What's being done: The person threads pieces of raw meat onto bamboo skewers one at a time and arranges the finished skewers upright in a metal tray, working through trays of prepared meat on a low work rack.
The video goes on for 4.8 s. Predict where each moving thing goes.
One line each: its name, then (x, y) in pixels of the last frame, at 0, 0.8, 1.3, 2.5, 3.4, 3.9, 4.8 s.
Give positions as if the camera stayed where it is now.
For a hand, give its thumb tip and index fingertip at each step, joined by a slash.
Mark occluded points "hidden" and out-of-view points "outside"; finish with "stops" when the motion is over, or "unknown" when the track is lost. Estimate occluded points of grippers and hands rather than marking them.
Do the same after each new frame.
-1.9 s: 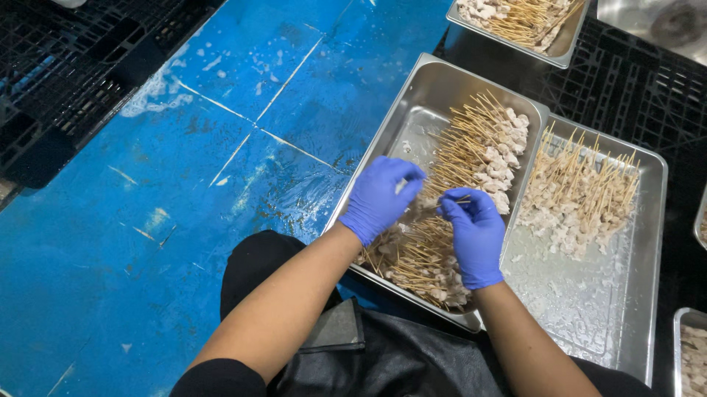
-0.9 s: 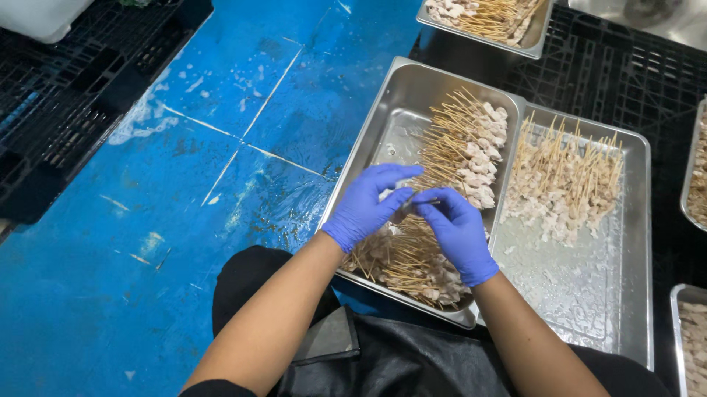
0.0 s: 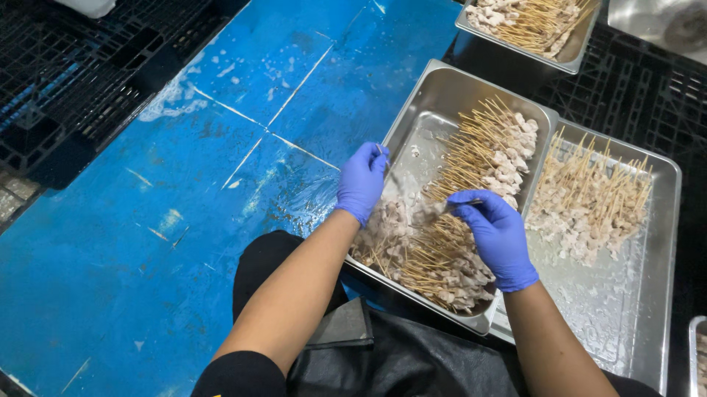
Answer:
left hand: (385, 159)/(386, 155) (437, 216)/(439, 199) (433, 201)/(431, 195) (429, 214)/(438, 198) (397, 193)/(397, 190) (380, 222)/(377, 222) (379, 192)/(382, 182)
right hand: (459, 209)/(455, 199) (449, 211)/(447, 200) (452, 206)/(453, 197) (440, 213)/(439, 200) (453, 204)/(452, 192) (447, 210)/(442, 196) (532, 192)/(532, 178)

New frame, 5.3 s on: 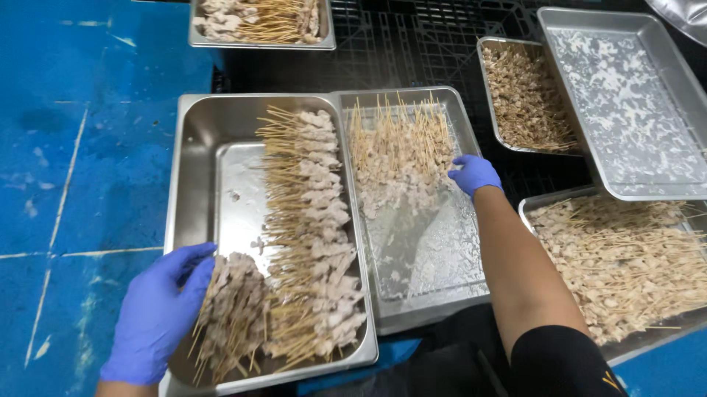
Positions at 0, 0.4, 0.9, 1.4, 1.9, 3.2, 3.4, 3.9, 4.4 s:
small bunch of meat skewers: hidden hidden (422, 174) (423, 173) (442, 193) (296, 243) (258, 257) (314, 228) (290, 251)
left hand: (211, 264)/(208, 249) (215, 260)/(212, 247) (221, 259)/(220, 246) (223, 255)/(222, 243) (233, 248)/(232, 233) (254, 251)/(250, 237) (221, 231)/(220, 219) (265, 260)/(272, 254) (262, 263)/(263, 242)
right hand: (446, 172)/(453, 161) (418, 162)/(427, 151) (419, 157)/(433, 153) (427, 155)/(433, 152) (458, 170)/(461, 166) (260, 242)/(260, 231) (283, 233)/(283, 223) (356, 214)/(358, 202) (320, 249)/(319, 236)

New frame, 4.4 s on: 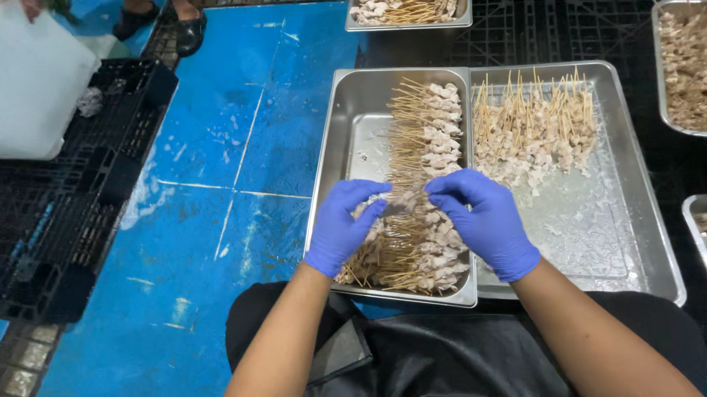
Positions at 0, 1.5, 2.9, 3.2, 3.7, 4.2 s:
small bunch of meat skewers: (407, 198) (423, 183) (398, 214) (398, 212) (405, 206) (390, 201)
single meat skewer: hidden hidden hidden (377, 199) (367, 216) hidden
left hand: (383, 205)/(386, 188) (340, 184)/(336, 182) (396, 213)/(398, 199) (361, 183)/(359, 177) (354, 198)/(356, 198) (357, 202)/(362, 197)
right hand: (433, 201)/(434, 190) (452, 180)/(453, 170) (414, 220)/(408, 198) (419, 218)/(413, 198) (436, 206)/(435, 190) (413, 199)/(409, 191)

